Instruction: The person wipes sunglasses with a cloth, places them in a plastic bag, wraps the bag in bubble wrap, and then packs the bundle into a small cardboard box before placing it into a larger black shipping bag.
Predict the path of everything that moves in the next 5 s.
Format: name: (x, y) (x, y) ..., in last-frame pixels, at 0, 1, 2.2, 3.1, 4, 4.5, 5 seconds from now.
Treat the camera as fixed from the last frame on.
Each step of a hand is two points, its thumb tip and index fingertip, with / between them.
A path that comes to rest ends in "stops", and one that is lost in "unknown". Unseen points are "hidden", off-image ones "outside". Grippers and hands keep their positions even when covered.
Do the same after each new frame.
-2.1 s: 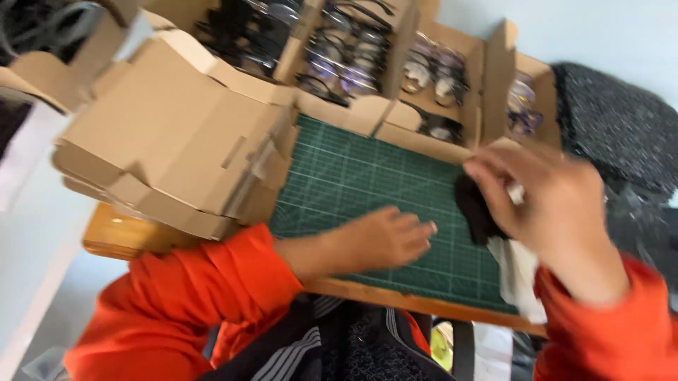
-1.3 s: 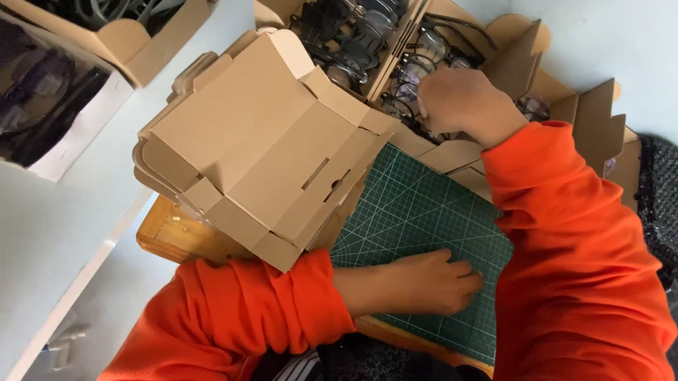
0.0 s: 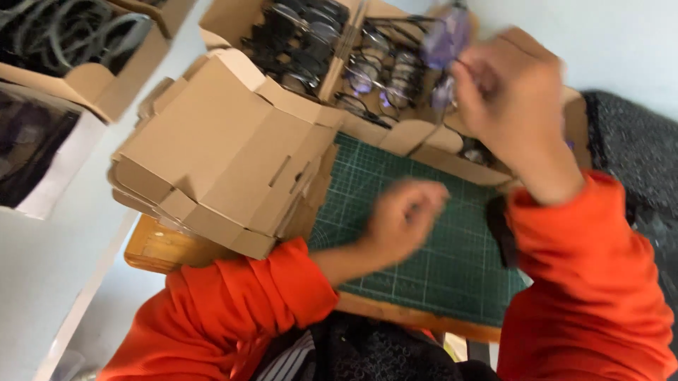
black round-framed glasses with gold temples: (447, 69) (465, 215) (463, 220) (470, 226) (467, 235) (480, 197) (476, 209)
left hand: (431, 208)/(440, 205) (439, 207)/(449, 207) (457, 196)/(470, 207) (441, 183)/(446, 190) (438, 188)/(439, 180) (444, 185)/(457, 185) (442, 195)/(456, 197)
right hand: (459, 63)/(463, 82) (534, 206)/(519, 194) (486, 214)/(489, 214) (525, 216)/(527, 212) (522, 217)/(529, 187) (531, 220)/(527, 224) (534, 219)/(526, 224)

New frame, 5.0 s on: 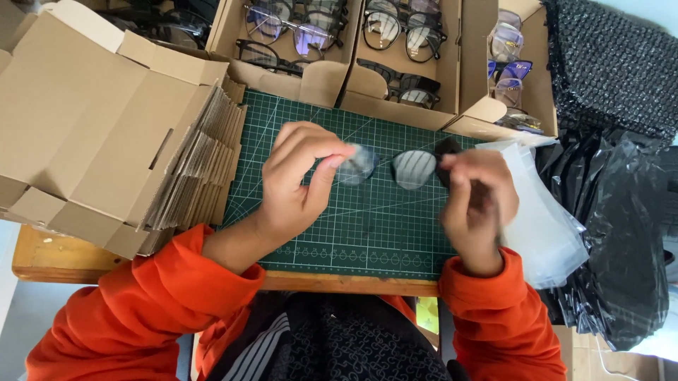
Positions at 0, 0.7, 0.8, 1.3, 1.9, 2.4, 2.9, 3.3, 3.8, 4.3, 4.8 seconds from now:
black round-framed glasses with gold temples: (385, 163) (386, 188) (389, 184) (403, 177) (399, 173) (382, 173) (374, 171) (374, 179) (391, 218) (391, 210) (380, 197)
left hand: (336, 154)/(354, 152) (341, 140)/(350, 133) (339, 137)/(348, 132) (340, 141)/(347, 142) (369, 182)/(369, 174) (385, 222)/(392, 218) (373, 178)/(384, 159) (351, 151)/(342, 147) (353, 159)/(349, 169) (347, 145)/(346, 160) (343, 152)/(345, 144)
right hand: (456, 165)/(448, 172) (445, 156)/(452, 142) (443, 157)/(453, 135) (447, 160)/(446, 153) (462, 155)/(471, 162) (387, 217)/(391, 209) (402, 229)/(401, 233) (454, 195)/(443, 197) (450, 157)/(437, 165) (449, 155)/(436, 159) (453, 184)/(444, 188)

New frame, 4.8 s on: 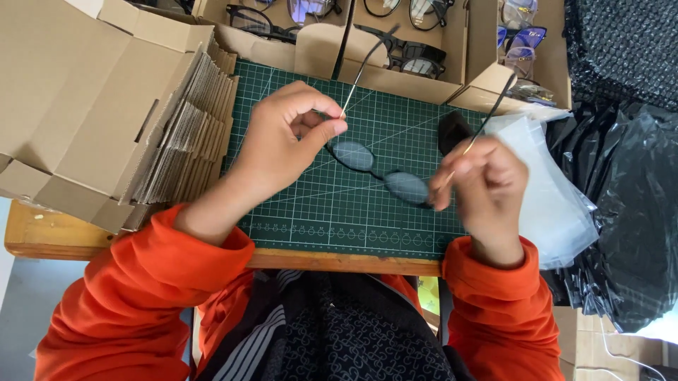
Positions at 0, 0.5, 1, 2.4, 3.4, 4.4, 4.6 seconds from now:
black round-framed glasses with gold temples: (379, 173) (366, 160) (358, 183) (352, 209) (410, 160) (403, 156) (406, 151)
black cleaning cloth: (454, 132) (454, 132) (451, 150) (400, 173) (434, 144) (432, 141) (442, 144)
left hand: (340, 125)/(343, 116) (336, 106)/(341, 106) (359, 157)/(364, 165) (363, 176)/(375, 180) (382, 193)/(397, 186) (366, 165)/(401, 167) (358, 163)/(388, 164)
right hand: (457, 159)/(448, 163) (533, 120)/(526, 120) (469, 142)/(477, 142) (429, 176)/(419, 148) (470, 129)/(496, 109) (472, 121)/(450, 104) (479, 119)/(459, 105)

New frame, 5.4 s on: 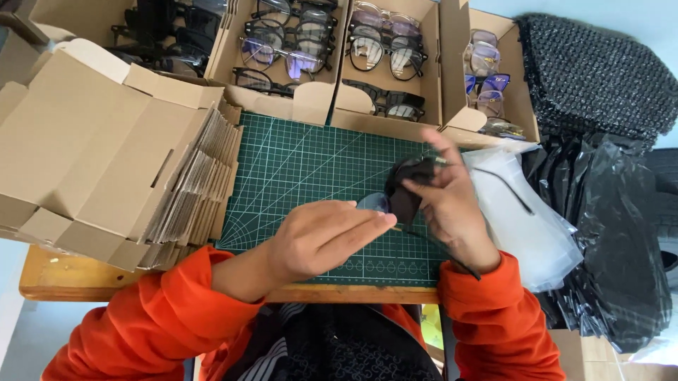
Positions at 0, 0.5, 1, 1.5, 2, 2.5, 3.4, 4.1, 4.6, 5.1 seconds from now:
black cleaning cloth: (410, 187) (422, 183) (419, 189) (427, 183) (425, 187) (420, 188) (420, 188) (418, 191) (426, 181) (415, 191)
right hand: (407, 185)/(427, 137) (424, 164)/(446, 129) (405, 181)/(418, 134) (420, 172)/(431, 133) (415, 175)/(423, 137) (414, 173)/(407, 146) (407, 179)/(411, 143) (404, 181)/(412, 139) (424, 165)/(426, 136) (404, 178)/(405, 145)

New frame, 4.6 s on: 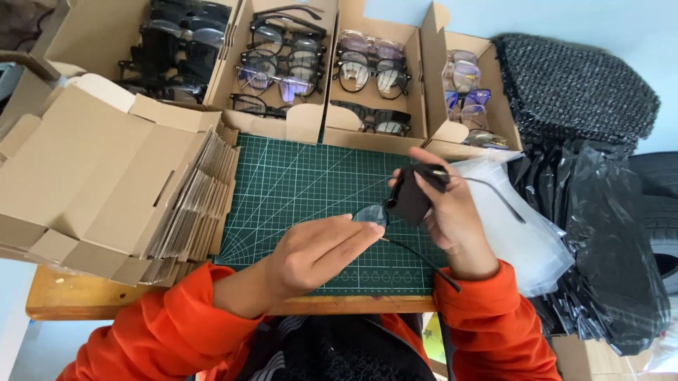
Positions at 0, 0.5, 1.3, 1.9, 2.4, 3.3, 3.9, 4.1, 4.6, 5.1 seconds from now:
black round-framed glasses with gold temples: (387, 206) (383, 210) (380, 211) (385, 210) (380, 209) (378, 209) (364, 189) (370, 185) (377, 188) (374, 190)
black cleaning cloth: (414, 192) (404, 202) (406, 196) (408, 196) (407, 206) (403, 205) (363, 232) (367, 214) (373, 214) (362, 210)
left hand: (367, 237)/(384, 232) (361, 232)/(378, 225) (360, 236)/(377, 233) (370, 236)/(383, 230) (350, 213)/(359, 216) (355, 228)/(364, 230) (351, 214)/(354, 217) (362, 227)/(368, 227) (361, 224)/(373, 229) (359, 222)/(372, 234)
right hand: (410, 176)/(411, 150) (393, 190)/(393, 159) (401, 174)/(391, 162) (399, 178)/(393, 161) (385, 201)/(385, 171) (385, 201)/(387, 162) (368, 217)/(344, 190) (366, 202)/(348, 176) (369, 202)/(374, 188) (364, 204)/(363, 178)

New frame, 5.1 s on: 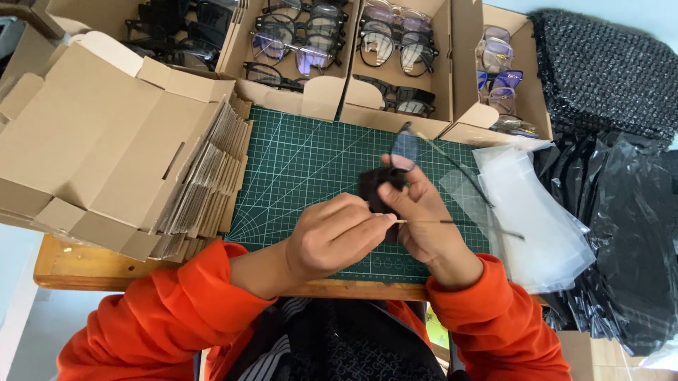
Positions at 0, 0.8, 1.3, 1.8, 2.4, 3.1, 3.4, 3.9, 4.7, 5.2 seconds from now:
black round-framed glasses with gold temples: (396, 175) (398, 170) (401, 171) (392, 173) (392, 174) (390, 187) (388, 190) (384, 175) (394, 186) (404, 211)
black cleaning cloth: (379, 195) (382, 195) (394, 194) (385, 191) (396, 188) (399, 177) (402, 185) (473, 155) (425, 161) (460, 168)
left hand: (382, 209)/(395, 222) (385, 210)/(397, 224) (381, 206)/(390, 213) (375, 208)/(388, 214) (384, 212)/(396, 223) (353, 185)/(363, 189) (359, 190)/(369, 197) (343, 165)/(353, 161) (348, 167)/(362, 150) (359, 186)/(374, 174)
right hand: (382, 188)/(382, 161) (379, 189)/(370, 169) (390, 181)/(427, 177) (387, 184)/(393, 172) (394, 188)/(394, 181) (402, 175)/(398, 176) (398, 179)/(401, 179) (474, 153)/(464, 156) (436, 160)/(425, 158) (469, 155)/(462, 162)

